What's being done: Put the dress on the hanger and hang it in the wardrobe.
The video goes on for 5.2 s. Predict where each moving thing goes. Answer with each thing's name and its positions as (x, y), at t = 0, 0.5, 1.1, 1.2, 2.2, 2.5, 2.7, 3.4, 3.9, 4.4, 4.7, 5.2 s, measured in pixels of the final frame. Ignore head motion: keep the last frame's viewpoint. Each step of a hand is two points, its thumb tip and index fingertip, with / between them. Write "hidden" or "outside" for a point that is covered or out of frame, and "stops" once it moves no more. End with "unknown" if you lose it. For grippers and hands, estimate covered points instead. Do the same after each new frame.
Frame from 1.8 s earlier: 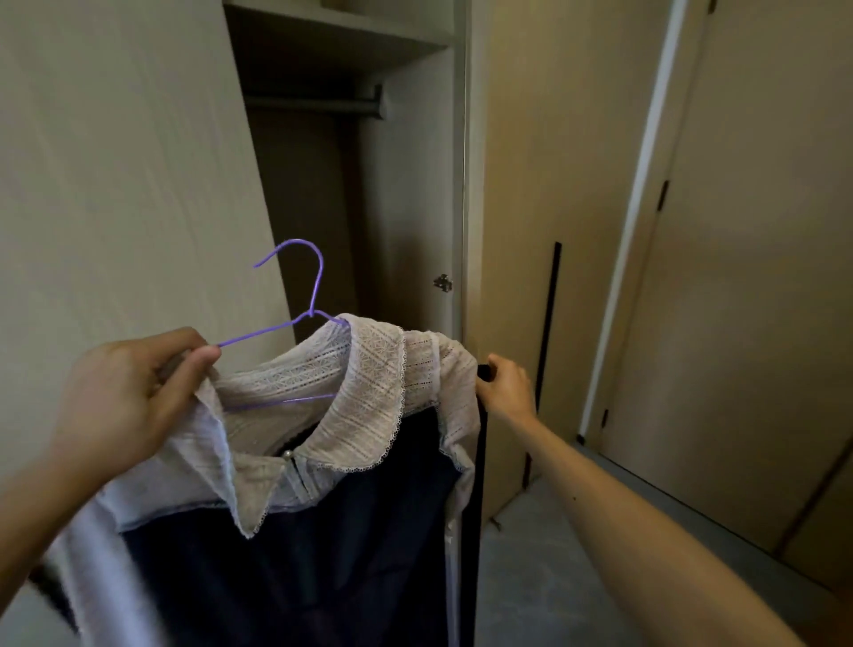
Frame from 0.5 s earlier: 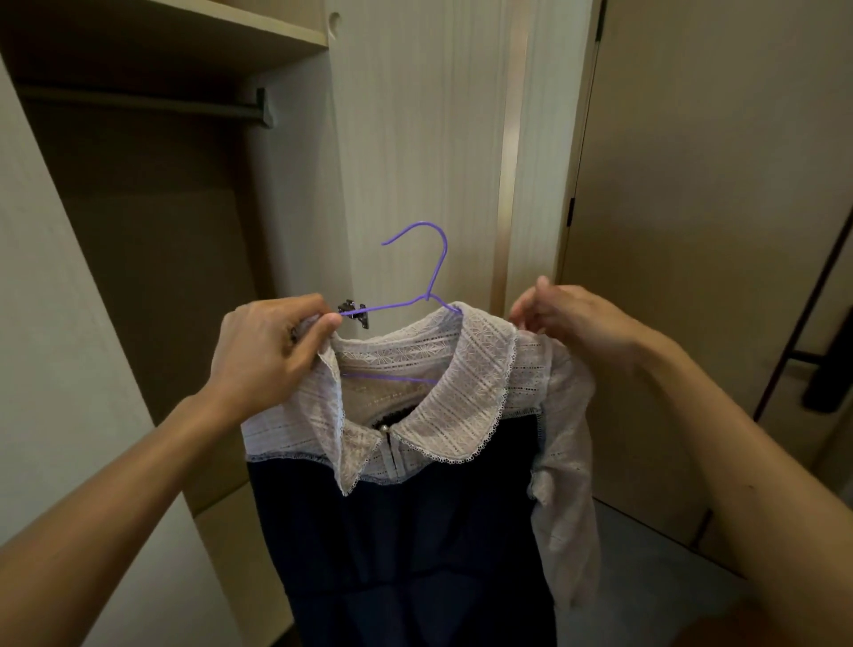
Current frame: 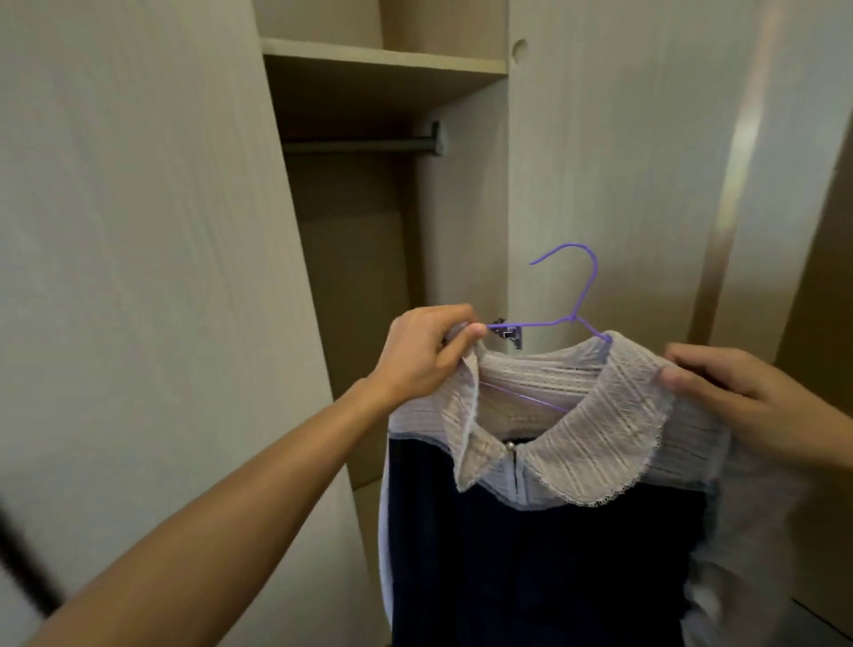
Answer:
navy dress with beige collar and sleeves: (546, 520) (510, 453) (517, 437) (506, 436) (172, 591) outside outside (229, 483) (332, 319) (323, 244) (319, 253) (314, 268)
purple wire hanger: (573, 319) (492, 284) (471, 275) (458, 267) (54, 303) outside outside (170, 264) (287, 182) (287, 145) (289, 157) (294, 169)
wooden wardrobe door, left-hinged: (160, 307) (126, 283) (118, 318) (130, 327) outside outside outside outside stops
left hand: (481, 320)/(467, 339) (325, 328)/(321, 295) (328, 376)/(311, 346) (331, 392)/(302, 363) outside unknown
right hand: (664, 369)/(671, 398) (549, 324)/(574, 355) (515, 307)/(538, 339) (505, 297)/(525, 330) (157, 341)/(170, 382) (9, 383)/(42, 434) outside (227, 282)/(248, 314) (315, 185)/(324, 193) (305, 140)/(324, 136) (306, 172)/(314, 178) (311, 191)/(316, 198)

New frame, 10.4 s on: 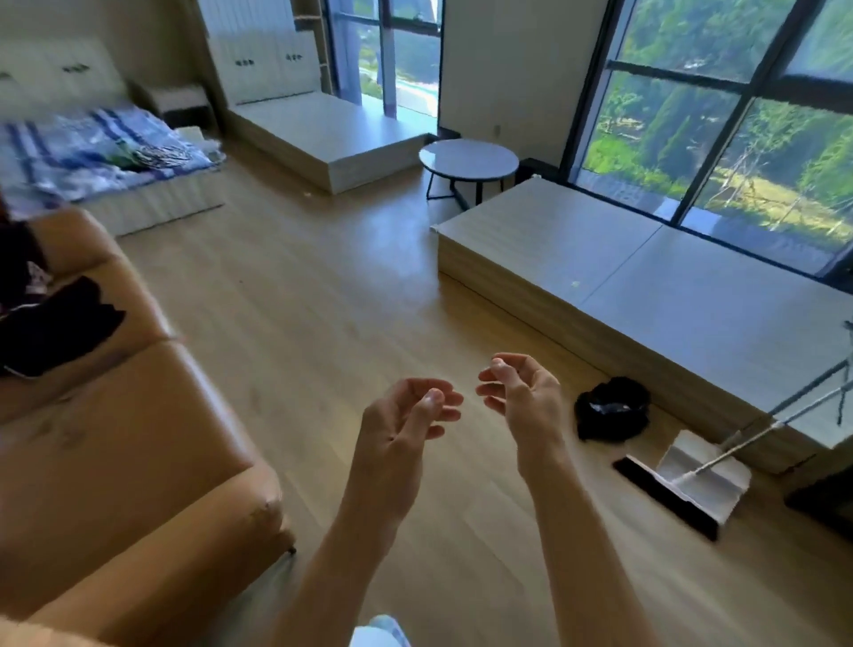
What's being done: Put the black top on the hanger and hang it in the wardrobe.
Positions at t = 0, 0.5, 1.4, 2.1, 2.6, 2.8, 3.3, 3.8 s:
left hand: (431, 387)/(453, 387) (376, 203)/(390, 203) (236, 132)/(244, 131) (107, 127)/(114, 128) outside outside outside (33, 332)/(35, 344)
right hand: (499, 360)/(490, 362) (407, 213)/(403, 216) (253, 152)/(251, 153) (129, 142)/(128, 146) (2, 163)/(4, 169) outside outside (10, 321)/(6, 327)

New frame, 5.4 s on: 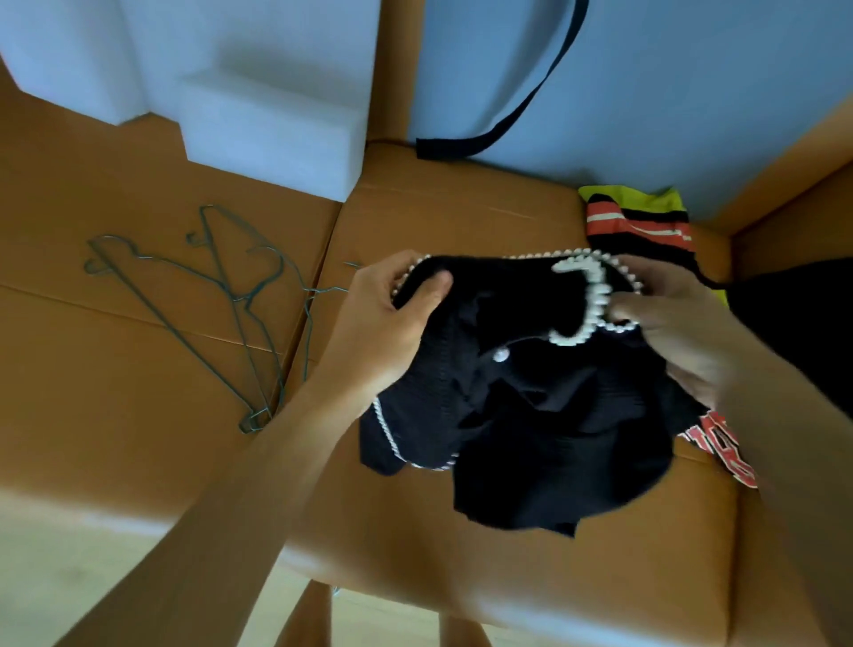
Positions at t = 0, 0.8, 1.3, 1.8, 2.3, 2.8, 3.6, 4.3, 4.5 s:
black top with pearl-trimmed collar: (533, 394) (448, 421) (405, 411) (409, 409) (375, 620) hidden hidden hidden hidden
green wire hanger: (296, 293) (296, 293) (294, 284) (234, 124) hidden hidden hidden hidden hidden
green wire hanger: (216, 313) (216, 313) (216, 313) (71, 236) hidden hidden hidden hidden hidden
left hand: (453, 274)/(455, 297) (413, 441)/(392, 445) (364, 470)/(359, 439) (351, 416)/(362, 374) (438, 522)/(423, 505) unknown
right hand: (599, 309)/(578, 282) (335, 308)/(341, 282) (272, 288)/(294, 295) (230, 122)/(218, 131) unknown

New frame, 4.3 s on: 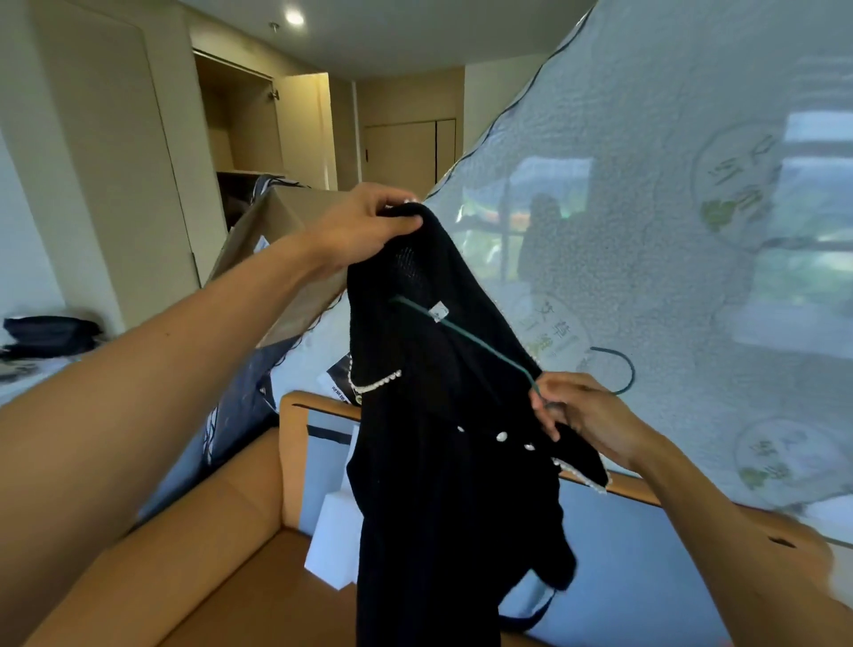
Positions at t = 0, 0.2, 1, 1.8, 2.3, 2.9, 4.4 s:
black top with pearl-trimmed collar: (453, 454) (462, 457) (522, 513) (563, 499) (552, 506) (608, 539) (523, 510)
green wire hanger: (526, 380) (522, 405) (520, 358) (592, 318) (625, 345) (602, 320) (523, 339)
left hand: (416, 218)/(429, 225) (437, 231)/(435, 243) (463, 329)/(441, 339) (459, 356)/(413, 325) (397, 249)/(397, 261) (465, 317)/(460, 343) (403, 297)/(393, 327)
right hand: (540, 388)/(536, 410) (517, 397)/(521, 419) (505, 347)/(519, 365) (583, 292)/(590, 329) (609, 326)/(624, 361) (597, 350)/(606, 333) (632, 382)/(664, 413)

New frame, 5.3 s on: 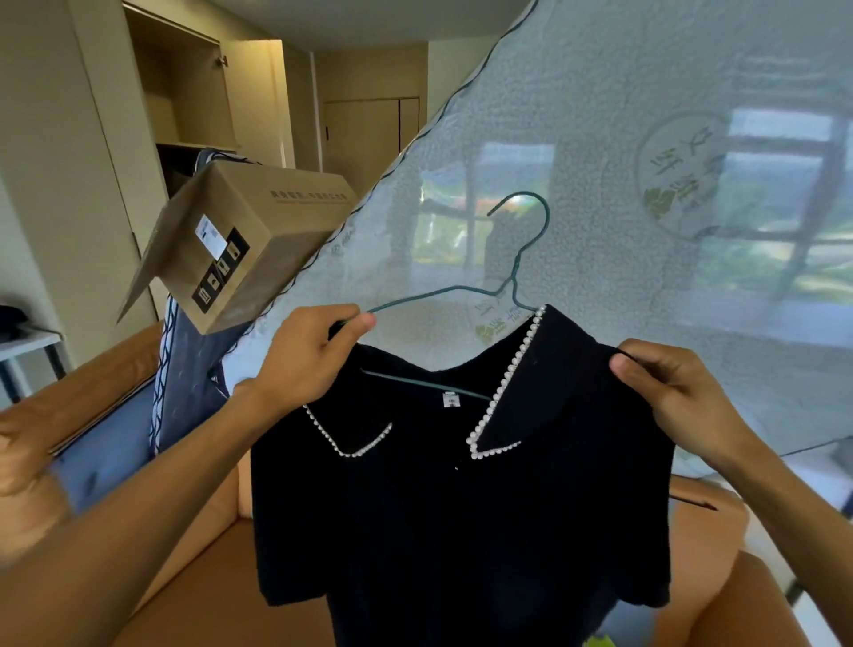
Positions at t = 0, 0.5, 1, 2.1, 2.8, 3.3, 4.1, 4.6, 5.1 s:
black top with pearl-trimmed collar: (467, 500) (446, 486) (477, 547) (455, 563) outside outside outside outside outside
green wire hanger: (507, 293) (532, 258) (487, 359) (391, 324) outside outside outside outside outside
left hand: (371, 309)/(334, 345) (365, 273)/(354, 303) (450, 315)/(418, 335) (275, 381)/(262, 386) outside outside outside outside outside
right hand: (610, 357)/(628, 392) (602, 357)/(588, 340) (542, 384)/(568, 409) (512, 379)/(538, 405) outside outside outside outside outside

